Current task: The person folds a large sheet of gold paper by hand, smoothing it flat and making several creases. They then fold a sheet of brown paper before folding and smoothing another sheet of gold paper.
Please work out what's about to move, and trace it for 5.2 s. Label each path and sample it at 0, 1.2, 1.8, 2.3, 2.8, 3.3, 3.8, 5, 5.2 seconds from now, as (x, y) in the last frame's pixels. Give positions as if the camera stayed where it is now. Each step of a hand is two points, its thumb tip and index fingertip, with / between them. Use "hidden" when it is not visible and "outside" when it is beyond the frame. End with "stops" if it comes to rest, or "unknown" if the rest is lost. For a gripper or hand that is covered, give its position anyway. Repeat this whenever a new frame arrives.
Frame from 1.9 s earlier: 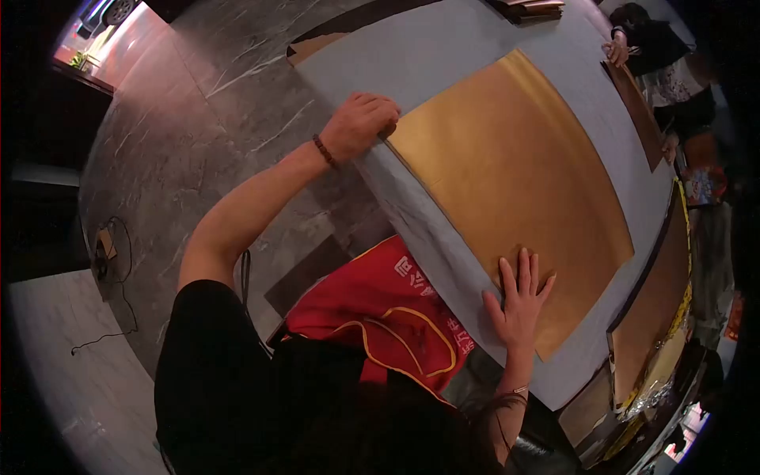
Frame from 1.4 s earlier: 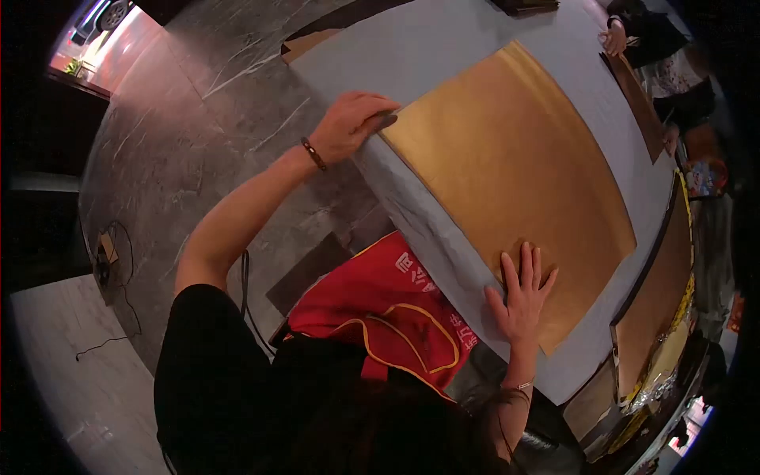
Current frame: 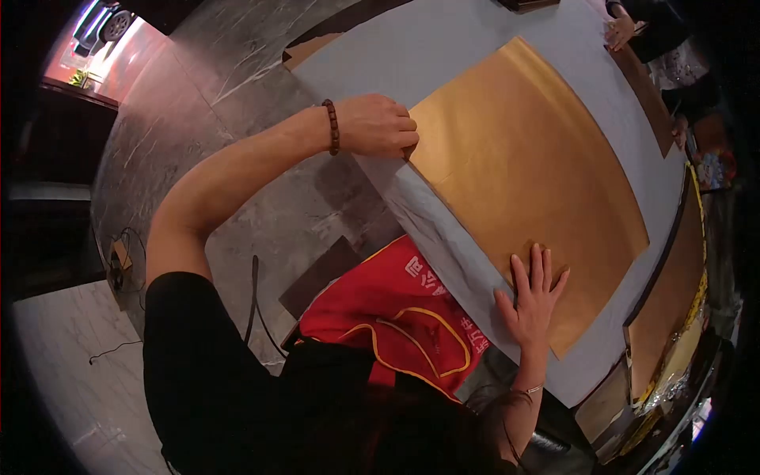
large gold paper sheet: (531, 180) (539, 189) (540, 192) (539, 191) (540, 190) (537, 187) (538, 189) stops
left hand: (398, 147)/(406, 140) (409, 144)/(424, 137) (403, 147)/(424, 139) (404, 149)/(423, 142) (408, 144)/(425, 139) (398, 148)/(420, 142) (391, 150)/(417, 141) (523, 201)/(539, 169) (522, 201)/(538, 169)

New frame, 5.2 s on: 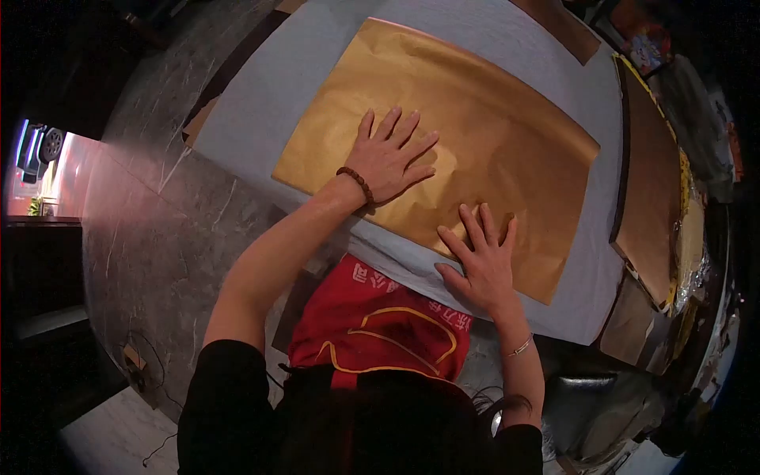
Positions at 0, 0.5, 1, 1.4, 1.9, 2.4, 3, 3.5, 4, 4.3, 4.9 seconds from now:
large gold paper sheet: (444, 152) (445, 152) (448, 147) (446, 132) (449, 126) (448, 125) (455, 130) (459, 131) (462, 131) (451, 146) (457, 131)
left hand: (428, 171)/(432, 133) (432, 188)/(433, 132) (420, 180)/(426, 130) (434, 191)/(434, 133) (435, 190)/(435, 134) (434, 190)/(434, 134) (476, 138)/(475, 107) (518, 120)/(518, 90) (447, 63)/(431, 36) (400, 39)/(375, 18) (460, 68)/(441, 40)
right hand: (439, 265)/(441, 229) (447, 277)/(453, 238) (406, 183)/(420, 145) (413, 122)/(415, 89) (474, 107)/(478, 78) (443, 178)/(452, 140) (454, 222)/(470, 175) stops

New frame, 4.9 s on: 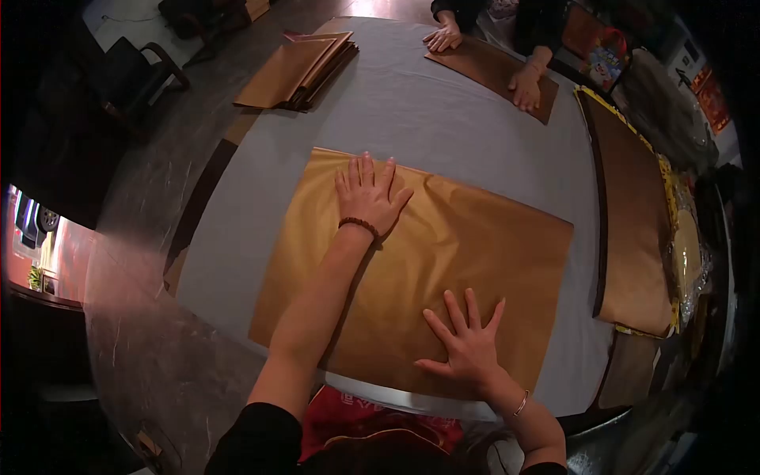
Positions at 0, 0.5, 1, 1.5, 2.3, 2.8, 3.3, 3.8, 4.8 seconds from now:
large gold paper sheet: (412, 270) (412, 267) (404, 264) (412, 263) (414, 265) (417, 267) (405, 262) (410, 271) (425, 286)
left hand: (409, 190)/(386, 158) (415, 195)/(401, 164) (419, 200)/(403, 165) (395, 200)/(395, 168) unknown

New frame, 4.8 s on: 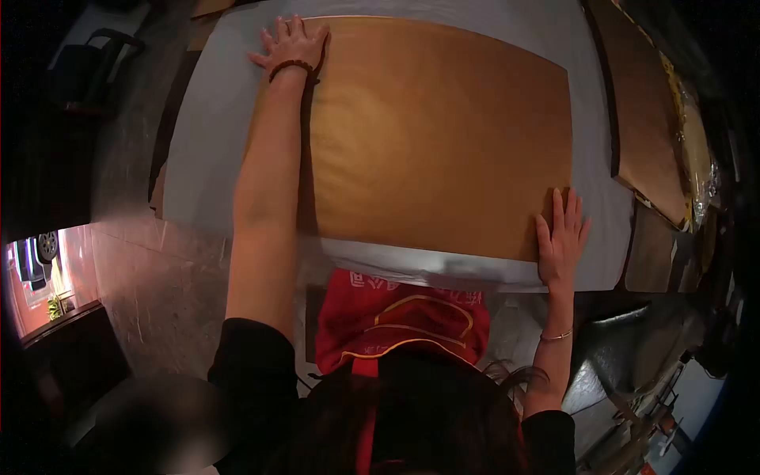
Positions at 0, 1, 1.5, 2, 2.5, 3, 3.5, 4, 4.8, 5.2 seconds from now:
large gold paper sheet: (422, 133) (414, 130) (383, 146) (382, 144) (382, 149) (383, 147) (384, 147) (393, 150) (436, 149) (436, 149)
left hand: (327, 29)/(293, 13) (284, 191)/(255, 168) (207, 228)/(203, 212) (238, 229)/(230, 219) (232, 230)/(227, 222) (245, 238)/(234, 219) (253, 237)/(244, 224) (253, 236)/(245, 226) (270, 230)/(268, 215) (271, 230)/(267, 216)
right hand: (540, 219)/(557, 190) (548, 219)/(566, 192) (599, 211)/(596, 193) (573, 206)/(574, 187) (570, 217)/(570, 199) (571, 217)/(569, 198) (570, 219)/(569, 200) (569, 218)/(569, 200) (569, 221)/(572, 202) (566, 221)/(574, 205)

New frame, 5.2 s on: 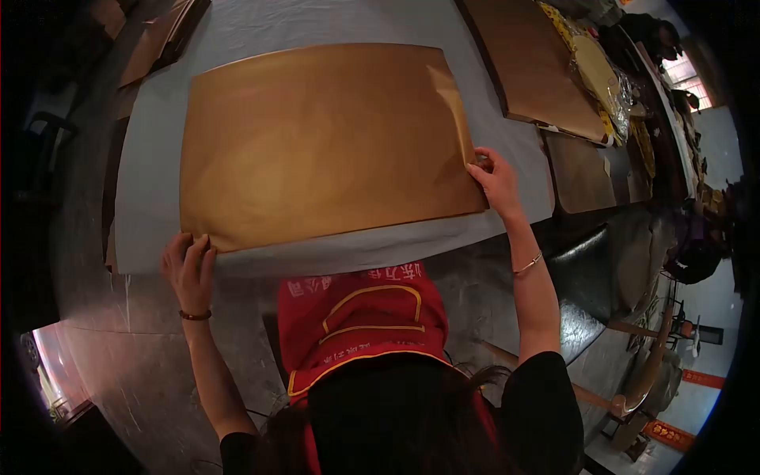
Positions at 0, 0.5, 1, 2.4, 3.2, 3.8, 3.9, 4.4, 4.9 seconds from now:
large gold paper sheet: (324, 141) (312, 140) (297, 143) (314, 133) (310, 130) (312, 125) (313, 126) (326, 131) (326, 129)
left hand: (208, 251)/(202, 239) (211, 250)/(205, 240) (209, 238)/(195, 226) (244, 210)/(251, 194) (242, 209)/(254, 193) (241, 209)/(252, 191) (241, 209)/(252, 190) (244, 208)/(255, 192) (250, 201)/(261, 186)
right hand: (469, 166)/(473, 151) (470, 166)/(466, 156) (470, 165)/(464, 155) (464, 150)/(462, 139) (419, 123)/(412, 108) (368, 129)/(374, 103) (361, 132)/(365, 105) (394, 126)/(388, 95) (396, 125)/(391, 93)

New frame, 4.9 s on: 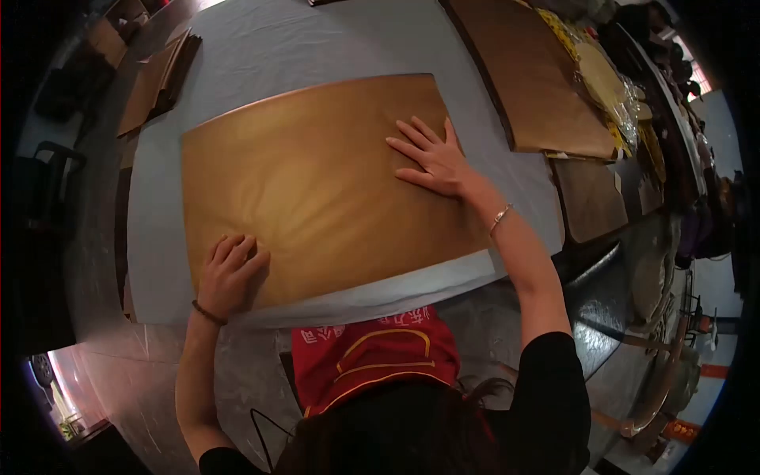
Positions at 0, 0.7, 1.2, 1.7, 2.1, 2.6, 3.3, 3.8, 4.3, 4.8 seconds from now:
large gold paper sheet: (327, 185) (282, 202) (283, 201) (295, 181) (296, 180) (300, 179) (303, 180) (288, 175) (277, 177) (268, 181)
left hand: (258, 264)/(266, 251) (293, 277)/(293, 241) (294, 276)/(292, 240) (294, 279)/(293, 240) (293, 278)/(294, 237) (294, 279)/(294, 239) (294, 279)/(294, 239) (293, 276)/(292, 238) stops
right hand: (398, 175)/(392, 139) (401, 172)/(391, 139) (397, 163)/(390, 131) (361, 122)/(378, 92) (371, 109)/(385, 82) (361, 119)/(358, 93) (405, 87)/(424, 70) (304, 125)/(305, 98) (258, 142)/(265, 105) (237, 149)/(244, 112)

